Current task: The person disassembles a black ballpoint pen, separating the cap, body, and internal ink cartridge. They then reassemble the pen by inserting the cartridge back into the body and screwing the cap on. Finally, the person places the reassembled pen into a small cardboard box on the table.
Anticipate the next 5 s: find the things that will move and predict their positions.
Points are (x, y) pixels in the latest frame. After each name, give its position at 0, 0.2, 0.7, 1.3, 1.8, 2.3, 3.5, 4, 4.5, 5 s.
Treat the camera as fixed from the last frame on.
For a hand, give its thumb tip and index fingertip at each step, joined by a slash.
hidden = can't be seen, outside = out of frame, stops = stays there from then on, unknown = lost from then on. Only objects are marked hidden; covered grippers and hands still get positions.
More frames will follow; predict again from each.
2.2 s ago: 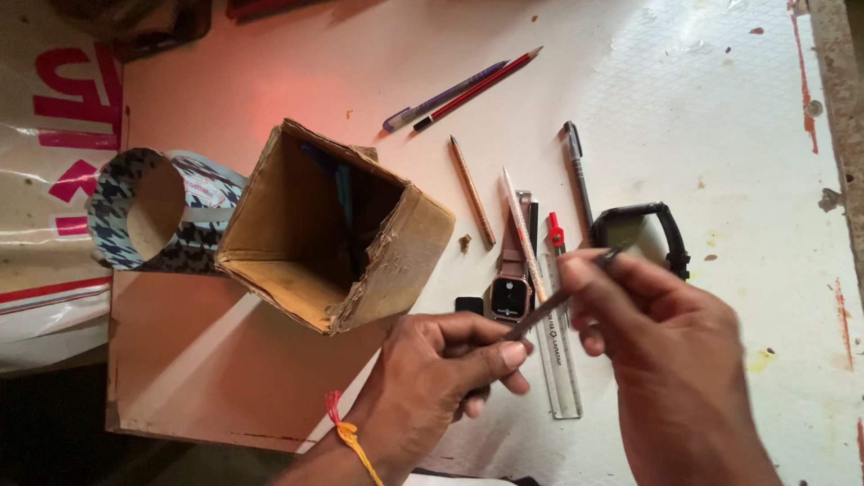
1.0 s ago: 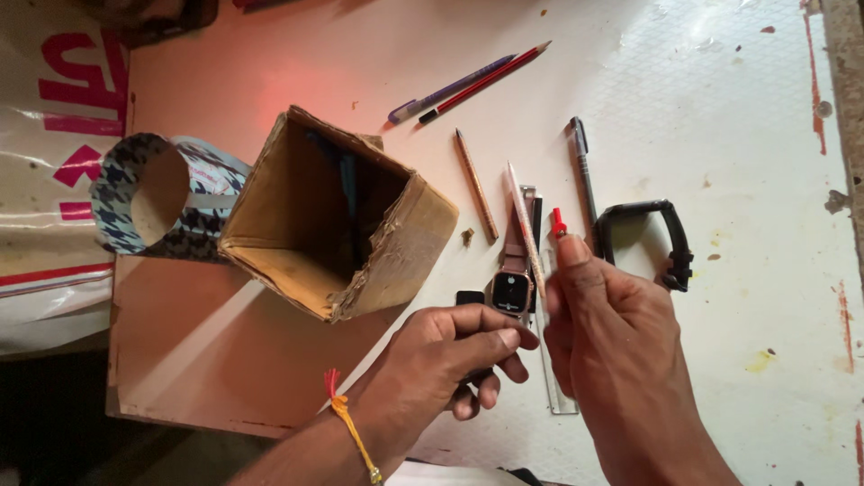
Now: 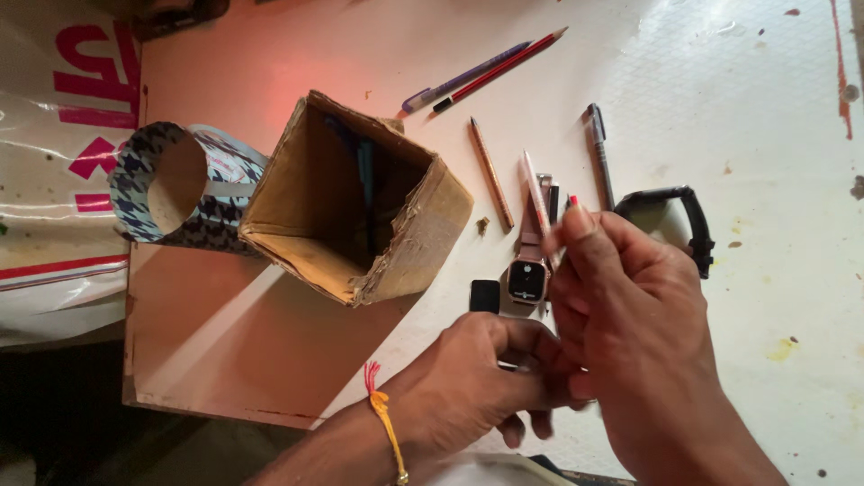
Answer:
black ballpoint pen: (595, 318) (595, 324) (594, 339) hidden hidden hidden (591, 289) (585, 286) (592, 292) (596, 286)
left hand: (579, 394)/(575, 391) (580, 407)/(598, 397) (549, 379)/(559, 369) (582, 365)/(593, 375) (586, 381)/(595, 384) (584, 379)/(589, 396) (583, 385)/(579, 398) (582, 386)/(569, 407) (594, 383)/(577, 391) (586, 366)/(580, 377)
right hand: (579, 208)/(549, 259) (613, 197)/(567, 253) (626, 199)/(596, 245) (610, 142)/(578, 199) (616, 173)/(597, 249) (630, 165)/(611, 254) (625, 203)/(569, 234) (610, 214)/(570, 230) (631, 217)/(581, 229) (639, 201)/(588, 228)

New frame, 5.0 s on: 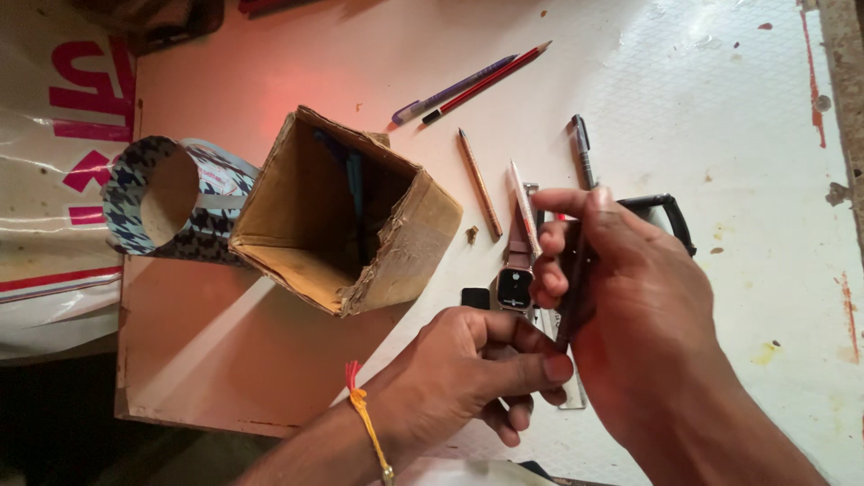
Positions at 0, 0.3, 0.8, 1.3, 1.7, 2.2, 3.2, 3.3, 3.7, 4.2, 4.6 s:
black ballpoint pen: (575, 286) (588, 302) (590, 309) (584, 292) (586, 291) (569, 288) (559, 259) (556, 264) (551, 257) (575, 249) (560, 231)
translucent pen cap with black top: hidden hidden hidden hidden hidden hidden (453, 366) (456, 364) (457, 367) (442, 329) (465, 335)
left hand: (566, 364)/(563, 376) (578, 374)/(570, 421) (573, 385)/(572, 401) (574, 393)/(574, 397) (563, 390)/(575, 398) (547, 378)/(563, 382) (495, 292)/(525, 329) (499, 297)/(536, 298) (519, 315)/(516, 329) (503, 316)/(512, 307) (540, 346)/(526, 344)
right hand: (615, 202)/(567, 229) (621, 159)/(584, 233) (631, 197)/(573, 251) (612, 207)/(559, 249) (613, 213)/(540, 246) (594, 217)/(550, 237) (559, 253)/(568, 235) (562, 243)/(572, 213) (575, 234)/(549, 230) (583, 237)/(581, 217) (575, 248)/(553, 234)

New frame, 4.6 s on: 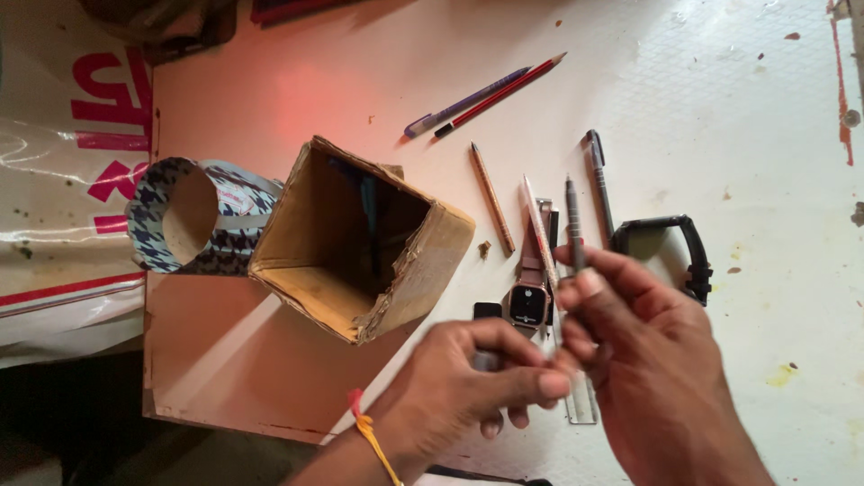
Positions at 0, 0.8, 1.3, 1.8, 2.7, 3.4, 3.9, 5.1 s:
black ballpoint pen: (578, 263) (590, 273) (591, 317) (616, 338) (602, 335) (600, 329) (593, 315) (596, 321)
translucent pen cap with black top: (483, 367) (483, 379) (482, 384) (487, 354) (501, 357) (500, 361) (503, 364) hidden
left hand: (559, 383)/(543, 376) (513, 317)/(542, 352) (519, 331)/(539, 349) (501, 372)/(535, 335) (521, 372)/(541, 345) (518, 357)/(540, 344) (519, 355)/(541, 341) (512, 317)/(532, 349)
right hand: (593, 282)/(571, 265) (606, 304)/(581, 295) (598, 264)/(572, 308) (620, 271)/(603, 327) (599, 274)/(562, 285) (596, 284)/(569, 277) (606, 286)/(566, 267) (588, 285)/(575, 269)

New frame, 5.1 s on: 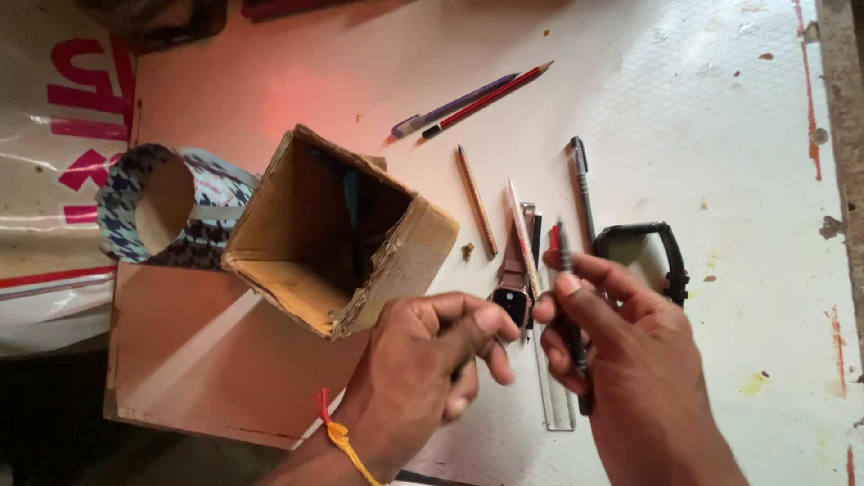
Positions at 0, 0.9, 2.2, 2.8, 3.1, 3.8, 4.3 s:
black ballpoint pen: (574, 317) (575, 311) (570, 310) (565, 294) (561, 300) (554, 327) (561, 342)
translucent pen cap with black top: hidden (472, 306) (489, 318) stops
left hand: (490, 310)/(509, 343) (459, 272)/(499, 302) (482, 289)/(502, 306) (498, 322)/(496, 309) (495, 318)/(491, 315) (489, 319)/(507, 309) (492, 318)/(508, 313)
right hand: (567, 281)/(555, 266) (539, 284)/(530, 285) (513, 291)/(521, 320) (562, 258)/(530, 288) (562, 262)/(555, 323) (549, 289)/(539, 273) (546, 296)/(520, 295)

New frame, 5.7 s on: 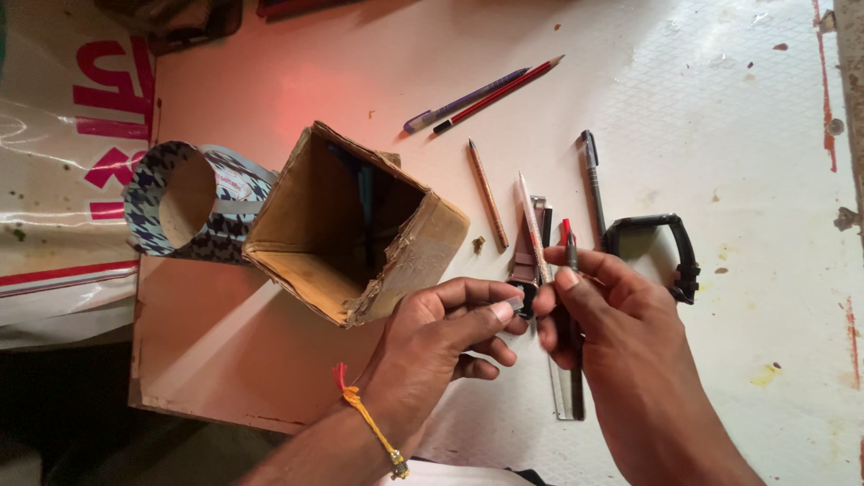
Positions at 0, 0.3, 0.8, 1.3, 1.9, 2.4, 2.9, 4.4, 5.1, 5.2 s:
black ballpoint pen: (574, 324) (592, 328) hidden hidden (585, 332) (583, 325) (586, 376) (587, 263) (611, 257) (610, 256)
translucent pen cap with black top: (504, 308) (501, 307) (502, 307) (502, 308) (504, 308) (506, 308) hidden (508, 351) hidden hidden
left hand: (503, 306)/(518, 300) (501, 306)/(516, 300) (501, 306)/(516, 300) (499, 306)/(515, 302) (505, 307)/(519, 301) (505, 307)/(523, 301) (484, 305)/(512, 297) (515, 302)/(532, 361) (526, 321)/(536, 352) (516, 315)/(524, 344)
right hand: (565, 268)/(546, 269) (590, 248)/(565, 291) (610, 244)/(580, 295) (611, 250)/(581, 303) (580, 249)/(541, 287) (568, 267)/(551, 297) (565, 285)/(537, 301) (561, 270)/(544, 278) (580, 252)/(561, 271) (577, 273)/(563, 267)

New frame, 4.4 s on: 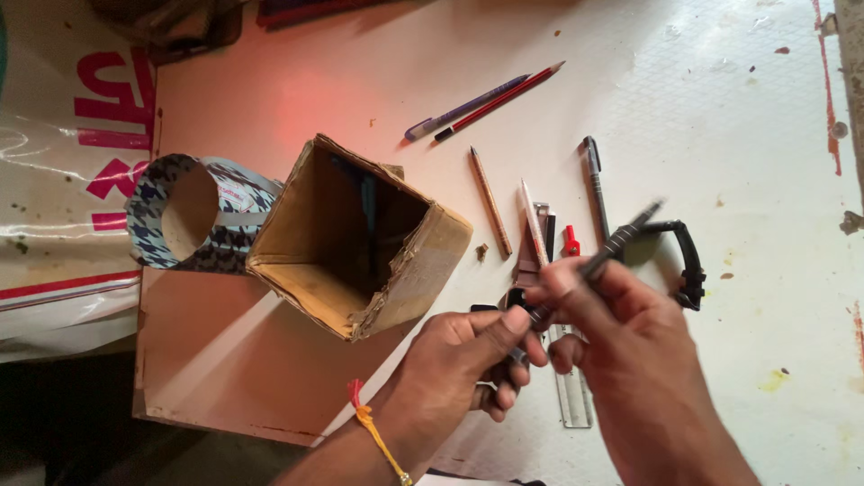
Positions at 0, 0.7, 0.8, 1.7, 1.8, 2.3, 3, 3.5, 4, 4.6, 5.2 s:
black ballpoint pen: (589, 267) (613, 261) (611, 260) (571, 263) (563, 264) (566, 254) (592, 245) (606, 253) (625, 249) (594, 255) (588, 288)
translucent pen cap with black top: (512, 356) hidden hidden (494, 308) (505, 319) (508, 320) (488, 308) (492, 310) (490, 309) stops
left hand: (518, 307)/(535, 366) (529, 326)/(539, 357) (519, 320)/(527, 348) (491, 306)/(511, 303) (495, 304)/(517, 308) (502, 302)/(528, 317) (514, 301)/(526, 304) (521, 306)/(533, 308) (516, 304)/(526, 307) (516, 299)/(528, 301) (510, 297)/(523, 300)
right hand: (563, 274)/(546, 283) (582, 256)/(563, 275) (579, 277)/(565, 272) (541, 280)/(528, 272) (543, 273)/(526, 285) (575, 264)/(531, 267) (598, 244)/(564, 267) (593, 264)/(566, 256) (634, 242)/(592, 281) (601, 249)/(572, 297) (596, 275)/(576, 315)

